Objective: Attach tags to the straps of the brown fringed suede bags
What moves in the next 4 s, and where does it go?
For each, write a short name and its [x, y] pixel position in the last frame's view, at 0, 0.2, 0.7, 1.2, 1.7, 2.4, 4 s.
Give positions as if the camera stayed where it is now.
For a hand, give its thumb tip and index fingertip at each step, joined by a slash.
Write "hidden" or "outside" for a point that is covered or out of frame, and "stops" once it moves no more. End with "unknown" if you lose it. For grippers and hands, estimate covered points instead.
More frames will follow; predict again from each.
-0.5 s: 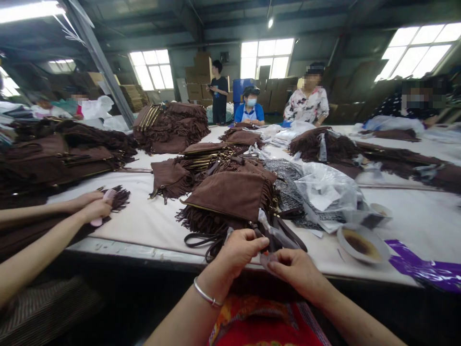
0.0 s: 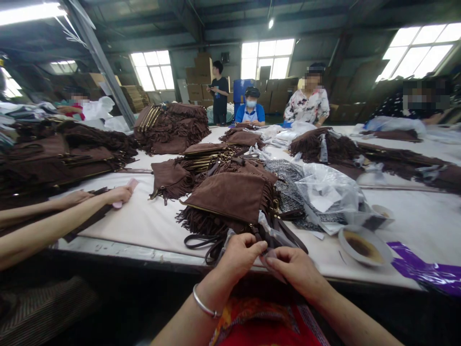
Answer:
small translucent white tag wrapper: [269, 261] [267, 264] [255, 246] [251, 242] [253, 243] [245, 236] [247, 240]
left hand: [264, 243]/[262, 253] [256, 244]/[260, 255] [248, 244]/[252, 253] [245, 237]/[249, 246] [252, 229]/[253, 240] unknown
right hand: [267, 259]/[271, 269] [264, 253]/[265, 261] [259, 234]/[263, 251] [253, 232]/[257, 246] [261, 238]/[254, 234] [252, 234]/[252, 237] [252, 241]/[255, 243]

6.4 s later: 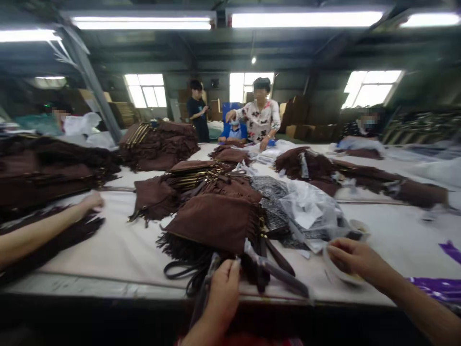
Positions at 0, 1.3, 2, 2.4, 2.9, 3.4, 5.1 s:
brown fringed suede bag: [214, 221] [210, 226] [211, 226] [211, 228] [210, 229] [209, 231] [277, 191]
small translucent white tag wrapper: [237, 259] [233, 268] [235, 273] [233, 274] [228, 275] [227, 278] hidden
strip of clear tape: [328, 248] [233, 268] hidden hidden hidden hidden hidden
left hand: [237, 263]/[240, 277] [228, 275]/[233, 279] unknown
right hand: [327, 251]/[330, 259] [235, 266]/[240, 276] [242, 273]/[240, 272] [238, 275]/[238, 275] [242, 273]/[240, 276] [228, 275]/[227, 282] unknown

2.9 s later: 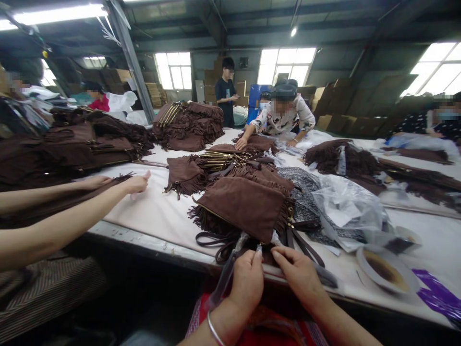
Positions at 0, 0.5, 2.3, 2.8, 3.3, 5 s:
brown fringed suede bag: [243, 207] [243, 208] [336, 175] [284, 176] hidden hidden
left hand: [260, 253]/[263, 267] [263, 254]/[267, 267] [343, 166]/[318, 147] [304, 154]/[301, 155] [245, 250]/[245, 244] unknown
right hand: [273, 251]/[269, 253] [261, 249]/[258, 255] unknown

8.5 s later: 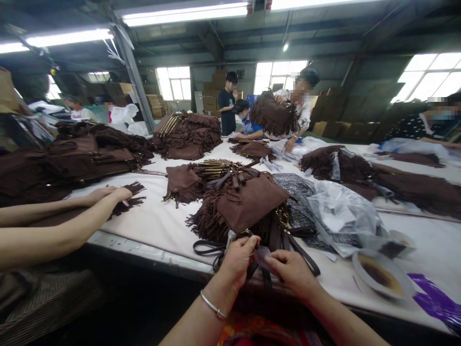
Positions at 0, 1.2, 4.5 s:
small translucent white tag wrapper: [264, 258] [246, 239] [253, 239]
left hand: [257, 237]/[260, 240] [250, 239]/[254, 245] [253, 243]/[258, 253]
right hand: [266, 259]/[265, 266] [257, 238]/[249, 239] [347, 251]/[346, 253]

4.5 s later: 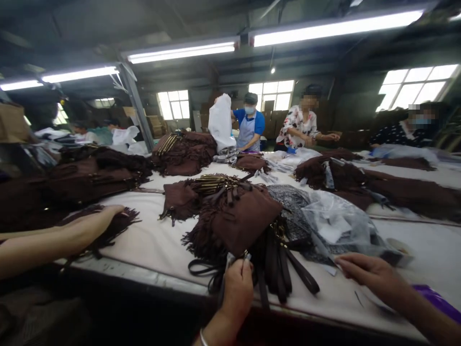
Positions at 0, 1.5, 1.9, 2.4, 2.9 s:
strip of clear tape: [324, 252] [250, 263] hidden hidden hidden
right hand: [341, 265]/[341, 267] [253, 268]/[253, 275] [248, 271]/[251, 271] [247, 268]/[249, 269] [240, 266]/[246, 269]

